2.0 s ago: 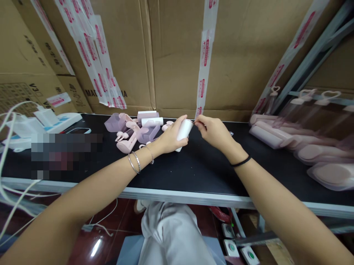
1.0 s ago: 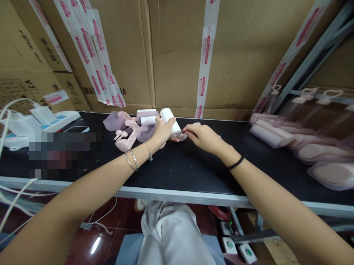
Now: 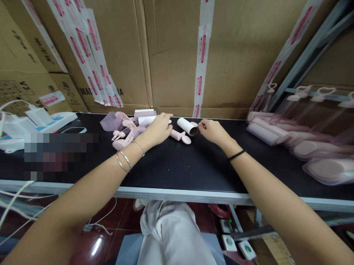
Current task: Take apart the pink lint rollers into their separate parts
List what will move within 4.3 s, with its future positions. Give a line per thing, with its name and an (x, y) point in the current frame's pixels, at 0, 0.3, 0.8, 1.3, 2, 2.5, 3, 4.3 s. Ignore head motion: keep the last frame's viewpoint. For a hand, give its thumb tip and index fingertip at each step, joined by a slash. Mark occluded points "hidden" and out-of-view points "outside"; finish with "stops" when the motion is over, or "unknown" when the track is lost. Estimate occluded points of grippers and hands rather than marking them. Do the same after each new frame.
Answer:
pink roller frame: (176, 135) (176, 134) (183, 127) (180, 134) (185, 133) (200, 132) (190, 128) hidden
clear-handled screwdriver: (200, 125) (205, 120) (210, 126) (216, 134) (221, 132) (242, 101) hidden (211, 131)
translucent purple roller cover: (263, 134) (263, 134) (263, 134) (263, 134) (263, 134) hidden hidden (181, 123)
white lint roll: (265, 132) (265, 132) (265, 132) (265, 132) (265, 132) hidden hidden (195, 111)
pink roller frame: (272, 129) (272, 129) (272, 129) (272, 129) (272, 129) hidden hidden (204, 108)
translucent handle with heart loop: (289, 105) (289, 105) (289, 105) (289, 105) (289, 105) (289, 105) hidden (231, 97)
left hand: (171, 126)/(174, 118) (168, 137)/(173, 123) (177, 131)/(183, 121) (178, 133)/(182, 130) (178, 134)/(178, 125) (190, 140)/(197, 127) (184, 141)/(185, 138) (183, 126)/(173, 107)
right hand: (201, 127)/(198, 129) (205, 125)/(200, 124) (188, 127)/(189, 133) (185, 135)/(187, 140) (192, 136)/(192, 139) (247, 105)/(242, 103) unknown

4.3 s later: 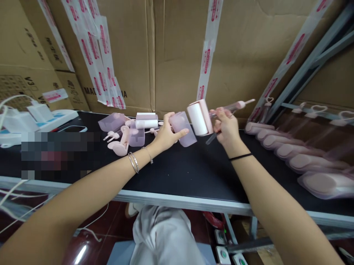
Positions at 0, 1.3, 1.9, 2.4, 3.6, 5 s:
clear-handled screwdriver: (212, 138) hidden (213, 154) (231, 144) (237, 145) hidden
white lint roll: (197, 119) (199, 145) (187, 132) (220, 119) (221, 124) (194, 135)
pink roller frame: (206, 116) (188, 129) (179, 131) (211, 118) (211, 124) (186, 134)
translucent handle with heart loop: (232, 107) hidden hidden (190, 120) (189, 127) (177, 135)
left hand: (185, 132)/(176, 113) (195, 154)/(193, 124) (183, 140)/(179, 135) (178, 122)/(177, 119) (165, 124)/(167, 122) (181, 117)/(183, 114)

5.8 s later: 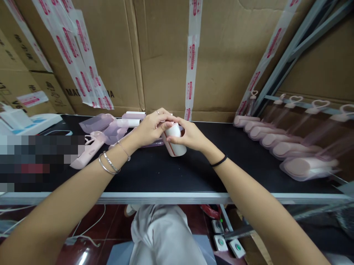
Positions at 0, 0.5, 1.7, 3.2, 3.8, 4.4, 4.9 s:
clear-handled screwdriver: hidden hidden hidden (199, 139) (190, 130) (181, 122) (197, 128)
white lint roll: (176, 140) (177, 140) (179, 139) (188, 123) (173, 129) (168, 127) (169, 128)
pink roller frame: (168, 143) (169, 143) (174, 142) (171, 136) stops
round pink end cap: hidden hidden (176, 128) (196, 113) (178, 123) (173, 119) (174, 121)
left hand: (175, 123)/(178, 122) (172, 125)/(175, 124) (172, 131)/(181, 118) (165, 122)/(166, 111) (173, 138)/(177, 115) (169, 134)/(172, 114) (171, 136)/(170, 116)
right hand: (165, 140)/(165, 122) (169, 140)/(167, 128) (176, 142)/(171, 125) (185, 120)/(191, 114) (173, 128)/(175, 119) (180, 125)/(178, 127) (181, 125)/(181, 129)

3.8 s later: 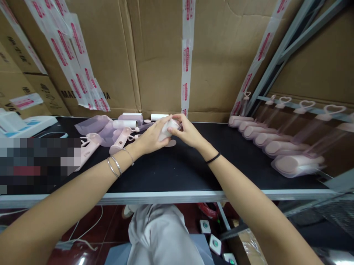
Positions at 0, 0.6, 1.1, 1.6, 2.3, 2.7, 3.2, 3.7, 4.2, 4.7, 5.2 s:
clear-handled screwdriver: (184, 131) (176, 123) (192, 129) (177, 125) (183, 136) (189, 137) (193, 135) (195, 137) (197, 137) hidden hidden
white lint roll: (169, 130) (164, 128) (164, 129) (155, 125) (152, 126) (149, 123) (152, 126) (152, 126) (149, 122) (177, 114) (187, 130)
pink roller frame: (170, 143) (170, 143) (170, 143) (170, 143) (170, 143) (170, 143) (170, 143) (170, 143) (170, 143) (170, 143) (165, 133)
round pink end cap: (174, 124) (168, 121) (169, 122) (170, 122) hidden hidden hidden hidden hidden (170, 133) (170, 133)
round pink end cap: hidden hidden hidden hidden (158, 138) (156, 135) (159, 137) (158, 138) (158, 148) stops
left hand: (169, 138)/(172, 117) (164, 135)/(167, 115) (166, 137)/(166, 117) (160, 122)/(159, 119) (154, 121)/(154, 121) (152, 117)/(150, 119) (154, 119)/(153, 121) (154, 121)/(152, 122) (149, 117)/(147, 117) (163, 130)/(166, 118) (158, 135)/(164, 132)
right hand: (168, 129)/(171, 120) (175, 126)/(173, 128) (176, 126)/(176, 130) (177, 127)/(173, 127) (167, 137)/(163, 137) (164, 141)/(162, 143) (167, 136)/(163, 137) (167, 137)/(165, 139) (166, 137)/(165, 138) (178, 125)/(182, 119) (184, 130)/(192, 129)

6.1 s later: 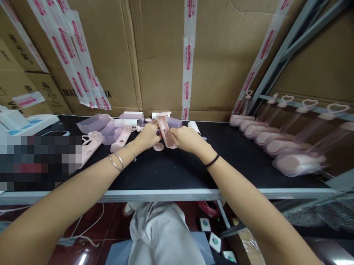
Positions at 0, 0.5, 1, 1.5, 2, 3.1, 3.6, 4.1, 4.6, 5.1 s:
clear-handled screwdriver: (203, 138) (203, 142) (208, 139) (230, 111) hidden hidden hidden hidden (195, 140) (191, 136)
white lint roll: (194, 128) (194, 128) (194, 128) (194, 128) (194, 128) hidden (227, 127) (181, 121) stops
pink roller frame: (165, 132) (166, 135) (174, 134) (204, 130) (204, 130) (204, 130) (204, 130) (204, 130) hidden hidden
translucent purple roller cover: (298, 165) (298, 165) (298, 165) (298, 165) hidden (234, 132) (238, 131) (221, 132) (182, 132) (169, 123)
white lint roll: (303, 163) (303, 163) (303, 163) (303, 163) hidden (236, 129) (239, 129) (222, 130) (182, 130) (172, 121)
pink roller frame: (288, 163) (288, 163) (288, 163) (288, 163) hidden (240, 127) (229, 126) (221, 126) (182, 126) (178, 116)
translucent handle with heart loop: (316, 130) (316, 130) (316, 130) (316, 130) hidden (251, 104) (228, 109) (213, 110) (190, 105) (201, 97)
left hand: (160, 133)/(164, 130) (159, 137)/(161, 133) (161, 133)/(161, 124) (163, 129)/(160, 121) (166, 132)/(164, 125) (165, 141)/(168, 139) (164, 141)/(167, 139) (159, 137)/(164, 135) (169, 140)/(173, 139) (168, 124)/(166, 118)
right hand: (170, 134)/(170, 137) (169, 141)/(170, 141) (178, 134)/(177, 136) (229, 118)/(225, 117) unknown

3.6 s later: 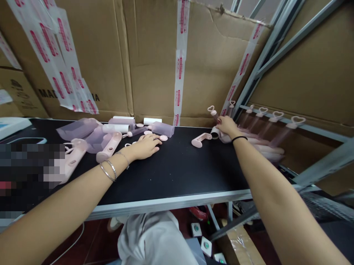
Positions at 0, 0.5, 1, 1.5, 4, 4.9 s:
white lint roll: (216, 133) (174, 128) stops
translucent purple roller cover: (225, 137) (211, 137) (175, 138) (163, 130) (171, 139) (171, 139)
white lint roll: (226, 135) (212, 136) (175, 136) (167, 128) (166, 118) (167, 143)
pink roller frame: (218, 133) (211, 132) (175, 132) (173, 123) (159, 126) (161, 146)
translucent handle with heart loop: (216, 117) (203, 118) (184, 113) (198, 107) hidden hidden
left hand: (158, 148)/(161, 145) (152, 143)/(157, 141) (163, 146)/(167, 145) (164, 131)/(161, 125) (168, 131)/(151, 112) (166, 129)/(161, 130)
right hand: (217, 126)/(217, 123) (203, 128)/(202, 126) (173, 125)/(178, 125) (177, 119)/(180, 113) (178, 138)/(176, 131) (158, 145)/(159, 132)

